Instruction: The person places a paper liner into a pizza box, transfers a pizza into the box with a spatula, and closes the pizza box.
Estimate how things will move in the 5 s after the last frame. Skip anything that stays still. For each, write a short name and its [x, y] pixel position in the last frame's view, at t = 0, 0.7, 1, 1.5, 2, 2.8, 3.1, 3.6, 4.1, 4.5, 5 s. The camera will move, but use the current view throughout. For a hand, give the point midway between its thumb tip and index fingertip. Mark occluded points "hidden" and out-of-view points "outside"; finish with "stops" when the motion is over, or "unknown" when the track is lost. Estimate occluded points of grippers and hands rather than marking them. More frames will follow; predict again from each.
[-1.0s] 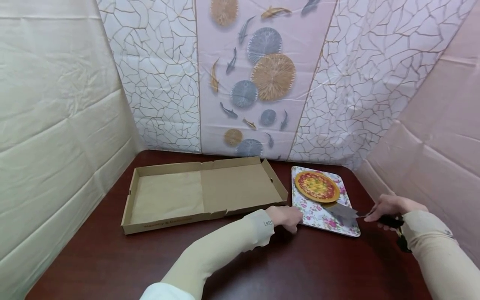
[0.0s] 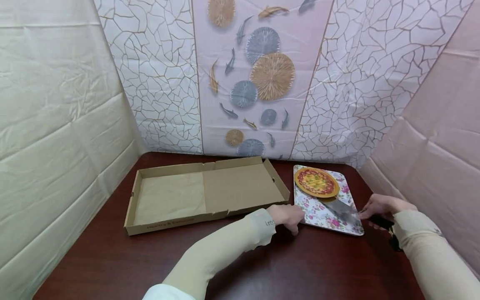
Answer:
metal spatula with black handle: [358, 214] [354, 210] [351, 210] [348, 210] [346, 209] [345, 208] [344, 208] [344, 208] [343, 207] stops
right hand: [361, 219] [357, 215] [355, 215] [354, 214] [353, 213] [351, 213] [350, 212] [350, 211] [349, 210] [348, 208] [344, 209]

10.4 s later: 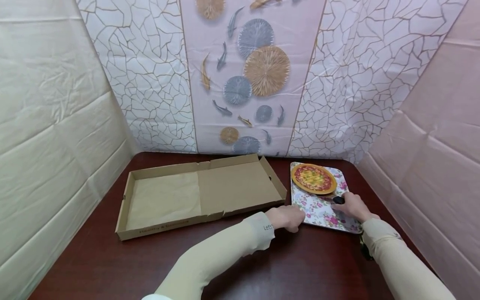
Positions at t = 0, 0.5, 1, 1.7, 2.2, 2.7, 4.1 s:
left hand: [300, 226] [300, 227] [300, 227] [302, 229] [268, 193] [162, 180] [140, 187]

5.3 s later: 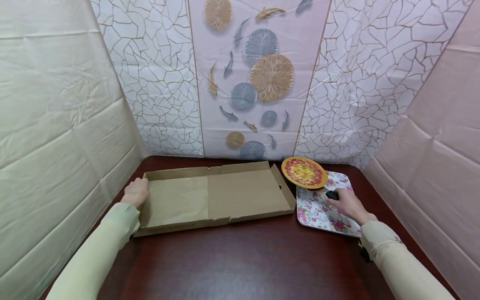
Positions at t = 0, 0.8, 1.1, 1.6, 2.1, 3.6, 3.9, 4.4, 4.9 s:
metal spatula with black handle: [325, 193] [318, 189] [314, 188] [308, 188] [300, 186] [282, 184] [279, 184] [275, 183] [268, 183]
round pizza: [305, 172] [297, 170] [293, 170] [287, 169] [279, 169] [260, 167] [256, 167] [252, 168] [245, 167]
right hand: [332, 199] [325, 196] [321, 195] [316, 195] [307, 194] [290, 191] [286, 191] [282, 189] [276, 189]

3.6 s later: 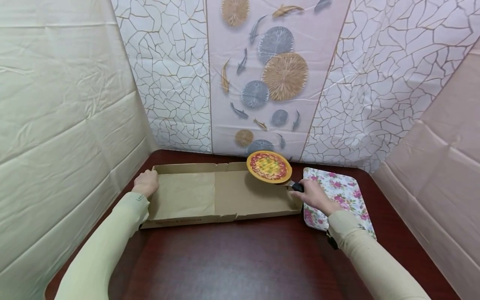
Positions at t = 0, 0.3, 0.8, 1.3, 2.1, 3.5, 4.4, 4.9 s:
metal spatula with black handle: [291, 184] [288, 184] [284, 183] [277, 182] [269, 183] [252, 183] [241, 185] [235, 184]
round pizza: [269, 167] [265, 166] [261, 166] [254, 165] [246, 167] [230, 168] [217, 169] [212, 169]
right hand: [299, 192] [295, 191] [291, 190] [285, 189] [277, 190] [261, 190] [250, 191] [244, 191]

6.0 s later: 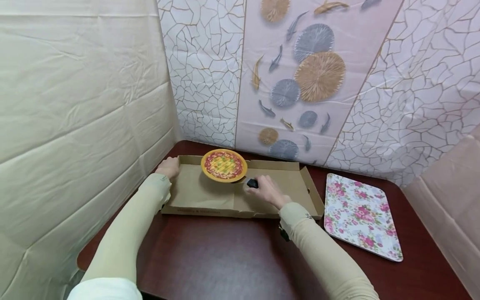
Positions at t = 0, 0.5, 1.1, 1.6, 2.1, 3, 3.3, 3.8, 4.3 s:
metal spatula with black handle: [246, 182] [241, 182] [238, 182] [233, 183] [229, 185] [225, 189] stops
round pizza: [223, 165] [219, 167] [215, 168] [211, 170] [206, 172] [202, 178] stops
right hand: [255, 189] [250, 190] [247, 189] [242, 190] [239, 192] [235, 195] stops

